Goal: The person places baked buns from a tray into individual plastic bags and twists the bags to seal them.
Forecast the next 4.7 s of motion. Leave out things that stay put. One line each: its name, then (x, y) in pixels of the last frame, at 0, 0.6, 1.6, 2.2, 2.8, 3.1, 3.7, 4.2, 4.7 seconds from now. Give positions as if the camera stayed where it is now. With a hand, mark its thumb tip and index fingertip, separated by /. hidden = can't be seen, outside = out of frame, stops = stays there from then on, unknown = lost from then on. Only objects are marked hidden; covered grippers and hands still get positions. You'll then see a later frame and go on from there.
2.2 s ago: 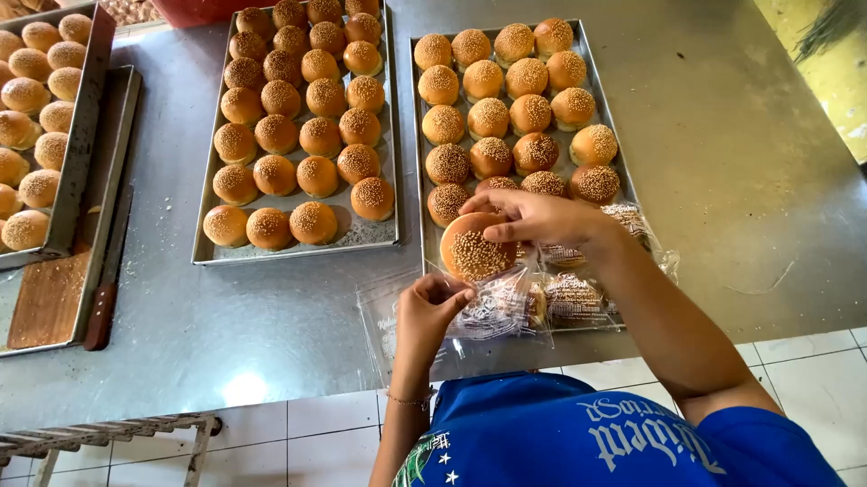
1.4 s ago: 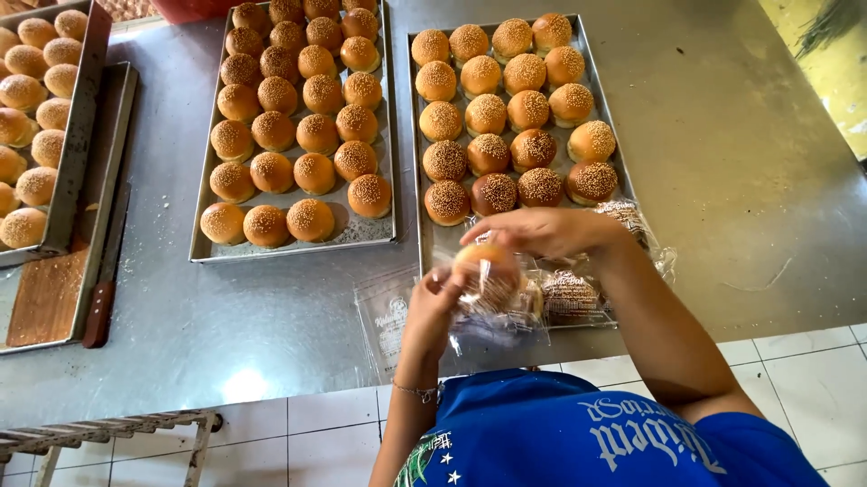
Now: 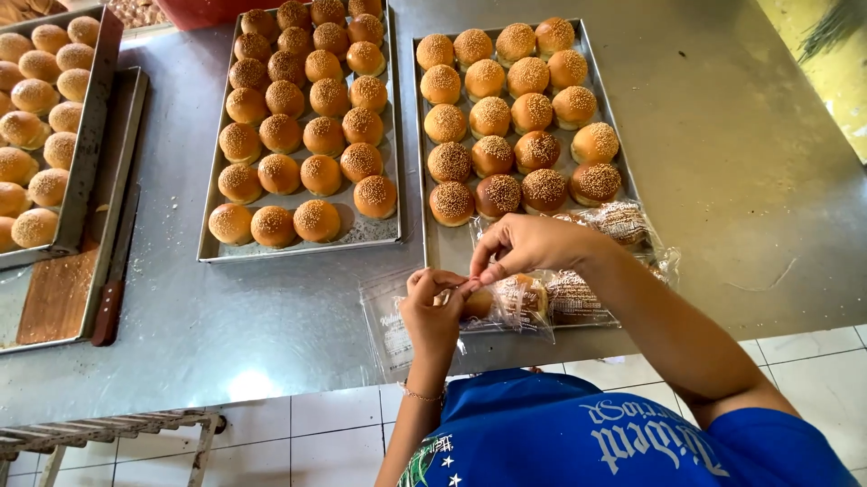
golden sesame bun: (473, 300) (469, 291) (456, 261) (457, 264) (448, 226) (447, 231) (459, 239) stops
brown sesame bun: (595, 183) (595, 183) (595, 183) (595, 183) (595, 183) (595, 183) (595, 183) (587, 179) (570, 142)
clear printed plastic bag: (481, 303) (471, 293) (457, 265) (458, 267) (448, 228) (445, 231) (458, 238) stops
clear printed plastic bag: hidden hidden hidden hidden (397, 319) (390, 306) (386, 302) (382, 296) (415, 282)
left hand: (481, 282)/(463, 280) (440, 268)/(438, 280) (404, 256)/(404, 266) (417, 259)/(416, 269) (385, 316)/(359, 313) (399, 317)/(360, 312) (361, 307)/(355, 310) (345, 300)/(341, 298) (397, 268)/(393, 266)
right hand: (479, 282)/(476, 281) (516, 217)/(512, 218) (488, 230)/(492, 231) (502, 239)/(494, 244) (470, 208)/(471, 197) (449, 257)/(438, 212) (591, 154)/(599, 158) (586, 179)/(596, 174) (574, 150)/(574, 121)

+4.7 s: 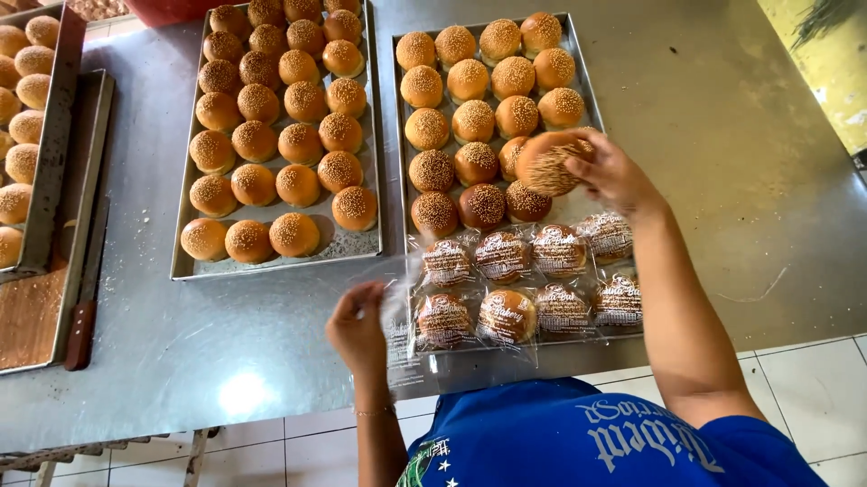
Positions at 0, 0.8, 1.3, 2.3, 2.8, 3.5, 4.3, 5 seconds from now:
brown sesame bun: (553, 162) (485, 275) (473, 295) (469, 322) (469, 322) (450, 285) (457, 286) (459, 293)
clear printed plastic bag: (401, 300) (491, 314) (479, 309) (481, 315) (479, 315) (452, 281) (460, 276) (463, 281)
left hand: (382, 287)/(378, 285) (469, 299)/(461, 291) (446, 271)/(456, 272) (479, 284)/(461, 286) (476, 285)/(461, 289) (394, 273)/(401, 280) (411, 268)/(412, 279) (413, 264)/(401, 263)
right hand: (560, 159)/(560, 128) (499, 256)/(471, 234) (491, 260)/(459, 246) (476, 288)/(476, 289) (470, 287)/(474, 289) (590, 178)/(596, 183) (469, 274)/(470, 275) (508, 253)/(521, 258)

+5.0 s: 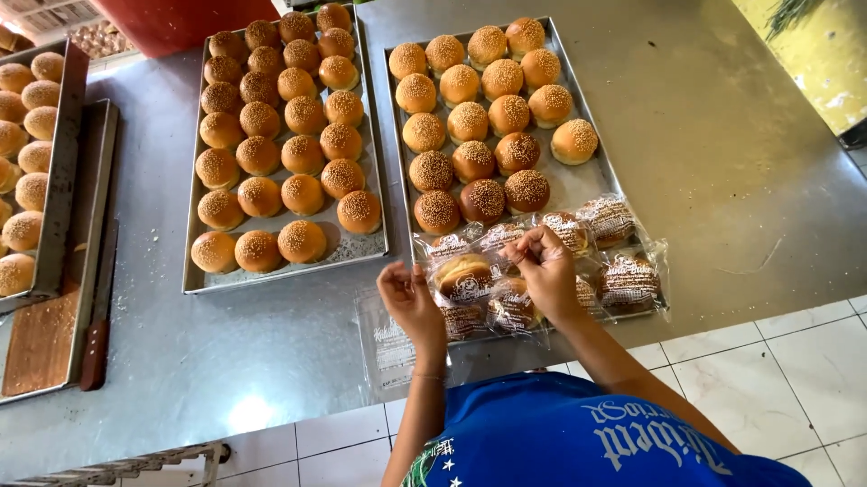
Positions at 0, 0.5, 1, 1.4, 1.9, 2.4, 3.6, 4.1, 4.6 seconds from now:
brown sesame bun: (463, 277) (461, 279) (464, 275) (462, 280) (526, 217) (570, 177) hidden (575, 190) (575, 190)
brown sesame bun: (527, 191) (527, 191) (527, 191) (527, 191) (527, 191) (527, 191) (528, 187) (498, 216) (505, 267)
clear printed plastic bag: (466, 277) (462, 280) (464, 276) (463, 282) (530, 221) (570, 176) hidden (577, 188) (577, 188)
clear printed plastic bag: hidden hidden hidden hidden (391, 328) (386, 326) (386, 327) (488, 316) (501, 319)
left hand: (417, 264)/(405, 264) (415, 261)/(425, 271) (420, 260)/(422, 258) (428, 263)/(422, 275) (382, 315)/(350, 316) (382, 329)/(357, 343) (364, 327)/(364, 328) (473, 312)/(457, 304) (487, 305)/(467, 279)
right hand: (507, 247)/(521, 251) (506, 251)/(516, 242) (508, 256)/(500, 252) (517, 267)/(501, 262) (578, 190)/(572, 189) (600, 149)/(607, 147) (525, 179)/(532, 174) (511, 178)/(488, 180) (506, 225)/(487, 229)

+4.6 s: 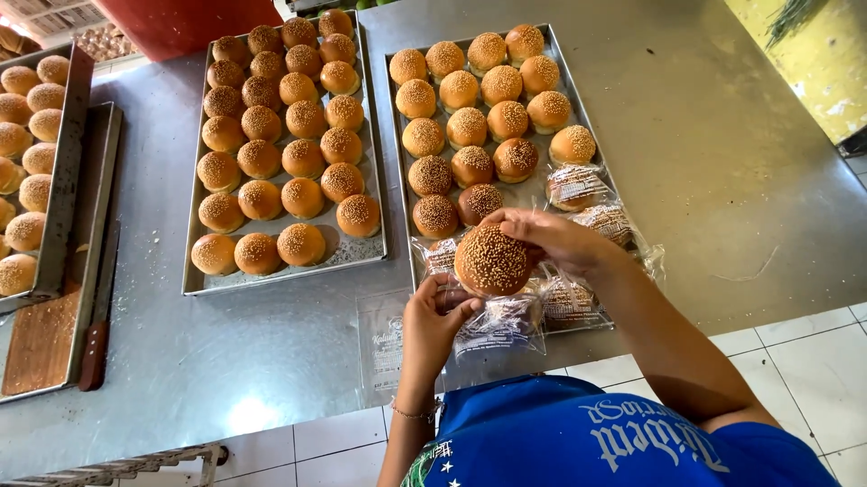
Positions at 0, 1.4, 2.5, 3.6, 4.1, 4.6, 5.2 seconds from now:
brown sesame bun: (493, 260) (499, 334) (489, 315) (461, 282) (473, 285) (469, 272) (472, 291)
clear printed plastic bag: (496, 318) (499, 339) (495, 321) (463, 284) (471, 291) (469, 276) (472, 292)
left hand: (482, 303)/(462, 277) (468, 272)/(479, 271) (488, 291)/(468, 283) (414, 277)/(408, 284) (426, 266)/(423, 270) (431, 261)/(431, 257) (448, 295)/(442, 295)
right hand: (501, 223)/(483, 228) (476, 303)/(498, 316) (489, 291)/(498, 294) (501, 260)/(499, 253) (511, 261)/(514, 264) (517, 263)/(504, 257) (521, 304)/(510, 293)

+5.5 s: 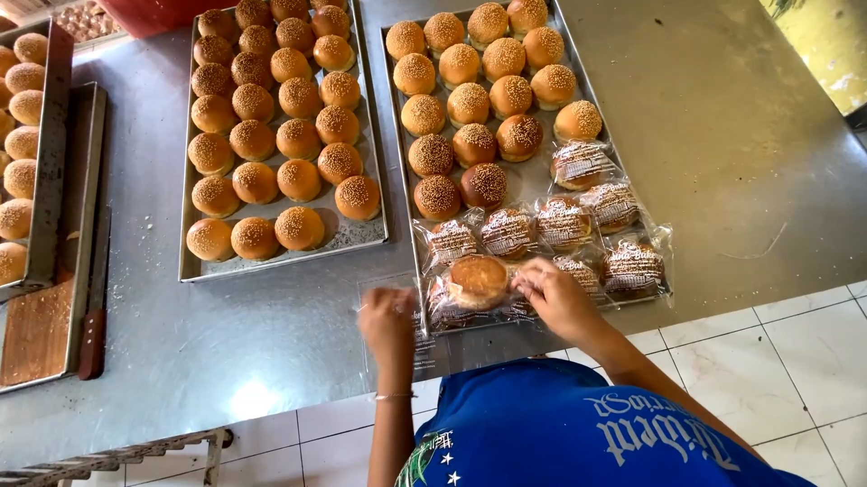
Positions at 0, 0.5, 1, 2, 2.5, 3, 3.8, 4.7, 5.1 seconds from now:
brown sesame bun: (478, 281) (525, 210) (525, 176) (533, 178) stops
dark brown sesame bun: (482, 185) (482, 185) (482, 185) (482, 185) (482, 185) (482, 185) (488, 189) (460, 195) (477, 238)
clear printed plastic bag: (478, 283) (525, 214) (525, 176) (533, 178) stops
clear printed plastic bag: hidden (395, 309) (385, 322) (372, 299) (376, 310) (374, 323) (386, 303) (456, 284) (478, 302)
left hand: (413, 291)/(404, 300) (382, 326)/(369, 326) (357, 337)/(352, 327) (344, 317)/(344, 307) (339, 306)/(343, 297) (324, 335)/(326, 327) (370, 308)/(369, 299) (436, 277)/(432, 275) (456, 277)/(449, 274)
right hand: (520, 289)/(514, 283) (562, 169)/(557, 174) (548, 139)/(548, 134) (797, 388)/(788, 393) unknown

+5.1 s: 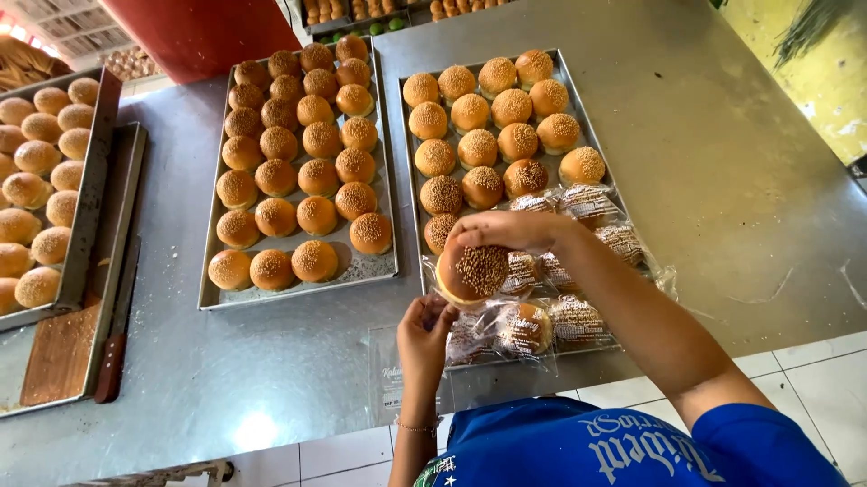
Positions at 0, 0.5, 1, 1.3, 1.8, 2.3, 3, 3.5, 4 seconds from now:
dark brown sesame bun: (473, 269) (476, 287) (484, 317) (478, 325) (466, 327) (460, 328) (444, 302) (443, 297) (442, 289)
clear printed plastic bag: (477, 331) (487, 341) (487, 340) (485, 341) (471, 339) (464, 340) (449, 316) (447, 305) (445, 291)
left hand: (456, 307)/(449, 304) (470, 318)/(458, 312) (469, 318)/(466, 302) (452, 306)/(458, 298) (447, 302)/(456, 298) (445, 303)/(452, 303) (420, 282)/(427, 279) (421, 267)/(422, 263) (405, 264)/(412, 266)
right hand: (456, 235)/(452, 251) (459, 259)/(456, 270) (464, 290)/(459, 289) (461, 308)/(450, 296) (451, 302)/(441, 296) (445, 303)/(437, 297) (422, 270)/(420, 273) (421, 266)/(418, 269) (449, 246)/(450, 248)

